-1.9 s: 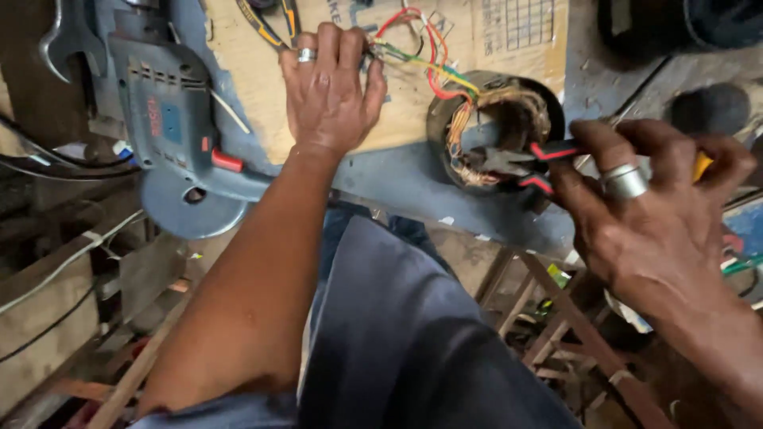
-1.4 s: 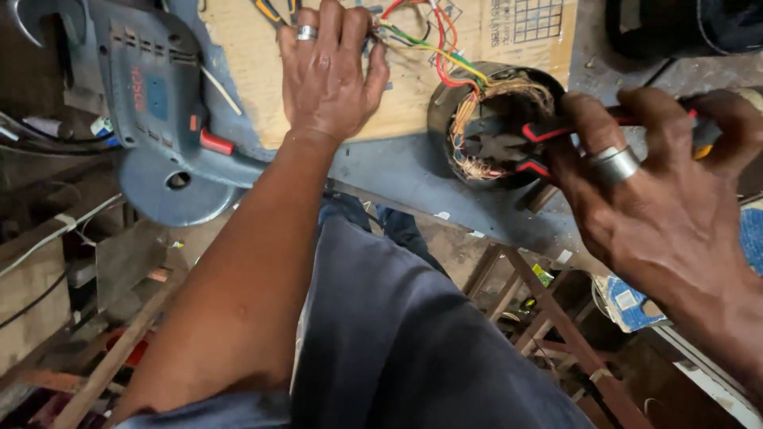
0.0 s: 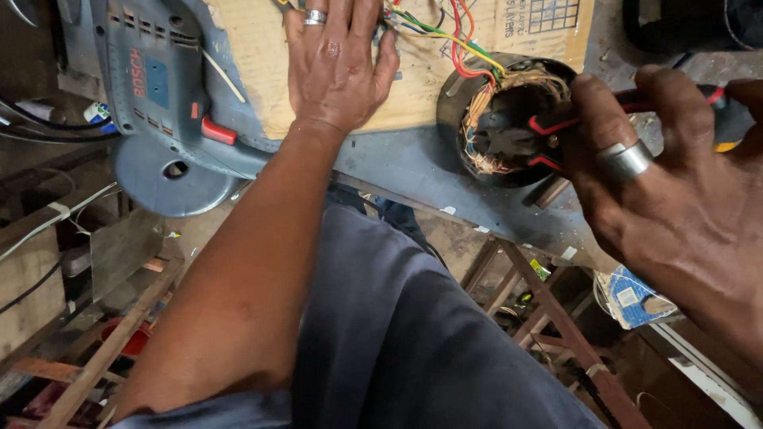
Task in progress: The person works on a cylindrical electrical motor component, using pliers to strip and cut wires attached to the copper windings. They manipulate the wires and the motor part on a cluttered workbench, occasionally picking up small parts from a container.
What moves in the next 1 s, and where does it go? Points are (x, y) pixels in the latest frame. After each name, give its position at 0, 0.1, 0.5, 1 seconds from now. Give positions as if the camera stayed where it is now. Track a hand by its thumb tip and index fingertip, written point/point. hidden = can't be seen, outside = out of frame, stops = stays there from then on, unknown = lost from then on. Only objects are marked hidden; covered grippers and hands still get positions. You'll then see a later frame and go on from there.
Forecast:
right hand: (608, 154)/(570, 133) (602, 140)/(568, 110) (573, 136)/(575, 116) (601, 157)/(583, 131)

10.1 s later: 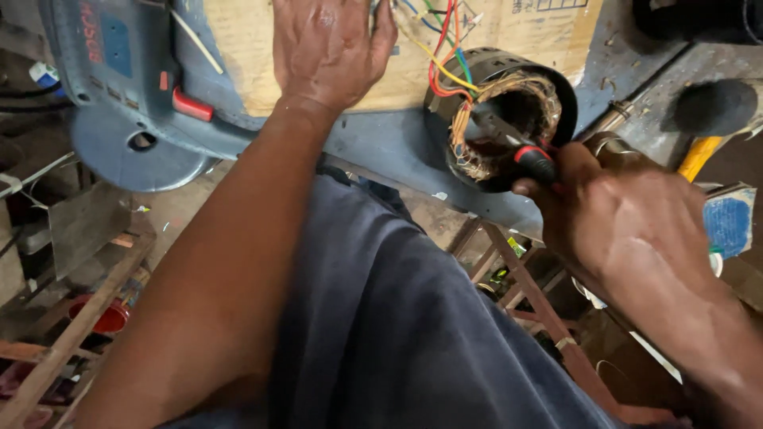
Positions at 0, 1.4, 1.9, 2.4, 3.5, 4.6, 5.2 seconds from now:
red and black cutting pliers: (525, 153) (525, 154) (527, 154) (530, 155) (506, 144) (511, 148) outside
motor stator with copper windings: (503, 119) (503, 119) (503, 119) (503, 119) (503, 119) (503, 119) (536, 93)
red and orange lead wires: (446, 42) (446, 42) (446, 42) (446, 42) (446, 42) (446, 42) (499, 73)
right hand: (528, 186)/(576, 179) (537, 196)/(551, 182) (537, 195)/(554, 161) (546, 197)/(562, 161) (533, 189)/(548, 170) (497, 182)/(511, 186) (575, 62)/(614, 26)

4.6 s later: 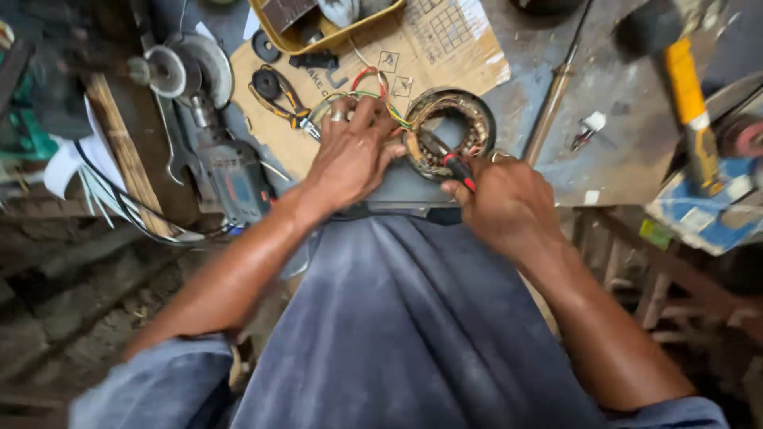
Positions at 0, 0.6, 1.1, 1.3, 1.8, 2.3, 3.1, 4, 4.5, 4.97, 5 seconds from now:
red and black cutting pliers: (453, 163) (442, 61) (442, 57) (448, 60) (467, 163) (463, 154) (451, 150) (479, 34) (480, 28) (499, 19) (500, 25)
motor stator with copper windings: (451, 132) (451, 124) (446, 123) (446, 125) (454, 129) (450, 131) (440, 128) (461, 118) (460, 118) (454, 107) (458, 111)
red and orange lead wires: (374, 79) (413, 130) (406, 135) (396, 114) (392, 113) (387, 119) (380, 122) (423, 143) (429, 144) (419, 137) (421, 143)
left hand: (407, 152)/(395, 139) (415, 156)/(412, 154) (412, 150)/(402, 153) (409, 122)/(391, 135) (403, 116)/(389, 131) (399, 121)/(385, 137) (395, 129)/(393, 137) (439, 166)/(414, 156) (430, 163)/(434, 156) (423, 144)/(417, 154) (425, 146)/(417, 155)
right hand: (452, 188)/(478, 186) (440, 102)/(445, 75) (436, 86)/(447, 64) (440, 98)/(450, 69) (468, 190)/(469, 205) (466, 176)/(476, 195) (449, 178)/(480, 189) (464, 74)/(494, 70) (465, 70)/(495, 69) (480, 58)/(502, 47) (479, 59)/(502, 47)

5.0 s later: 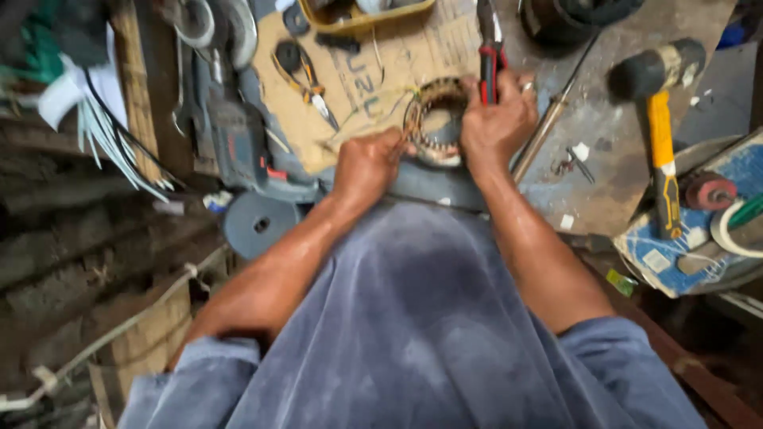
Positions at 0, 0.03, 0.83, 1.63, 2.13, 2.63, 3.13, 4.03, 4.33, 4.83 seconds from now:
red and black cutting pliers: (490, 57) (490, 63) (448, 163) (429, 156) (432, 146) (426, 157) (428, 139) (465, 42) (464, 46) (475, 34)
motor stator with copper windings: (440, 123) (442, 128) (435, 129) (421, 127) (419, 128) (418, 130) (419, 129) (439, 116) (442, 116) (446, 110)
red and orange lead wires: (403, 141) (404, 147) hidden hidden hidden hidden hidden (379, 134) (388, 126) (415, 145)
left hand: (406, 148)/(398, 155) (406, 150)/(398, 156) (403, 109)/(399, 120) (390, 112)/(388, 116) (388, 114)/(388, 109) (388, 115)/(388, 115) (390, 116)/(386, 120) (387, 152)/(387, 165) (392, 140)/(391, 143) (417, 149)/(416, 150)
right hand: (469, 86)/(489, 82) (468, 87)/(488, 82) (442, 177)/(448, 192) (435, 161)/(442, 185) (438, 137)/(453, 170) (425, 157)/(437, 187) (433, 128)/(447, 155) (444, 77)/(476, 74) (451, 72)/(477, 70) (463, 64)/(482, 64)

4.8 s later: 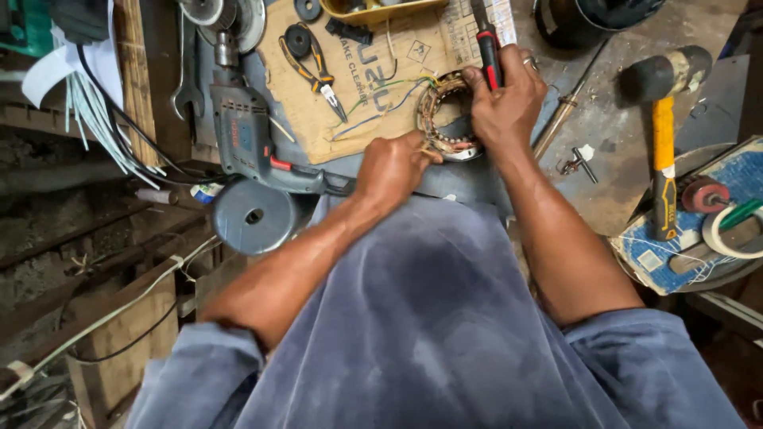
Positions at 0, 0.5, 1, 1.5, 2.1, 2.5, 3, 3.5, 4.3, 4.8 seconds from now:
red and black cutting pliers: (486, 40) (506, 40) (507, 35) (505, 38) (506, 34) (507, 37) (504, 38) (498, 36) (503, 29) (491, 37)
motor stator with copper windings: (453, 116) (456, 109) (455, 102) (457, 103) (456, 100) (457, 103) (460, 103) (450, 101) stops
red and orange lead wires: (427, 150) (407, 152) (356, 116) outside (317, 37) stops
yellow lead wire: (403, 86) (403, 86) (403, 86) (403, 86) (403, 86) (456, 45) (466, 63) (355, 104) (296, 50) (296, 50)
left hand: (421, 154)/(421, 155) (405, 155)/(394, 165) (335, 117)/(333, 140) outside (382, 49)/(386, 46) (437, 56)/(452, 43) (453, 69)/(440, 79) (352, 109)/(344, 116) (349, 14)/(357, 15) outside
right hand: (472, 70)/(492, 72) (484, 63)/(507, 70) (485, 62)/(506, 68) (487, 65)/(506, 58) (487, 58)/(507, 64) (487, 60)/(507, 66) (487, 61)/(506, 62) (480, 58)/(500, 61) (482, 53)/(502, 62) (475, 65)/(494, 59)

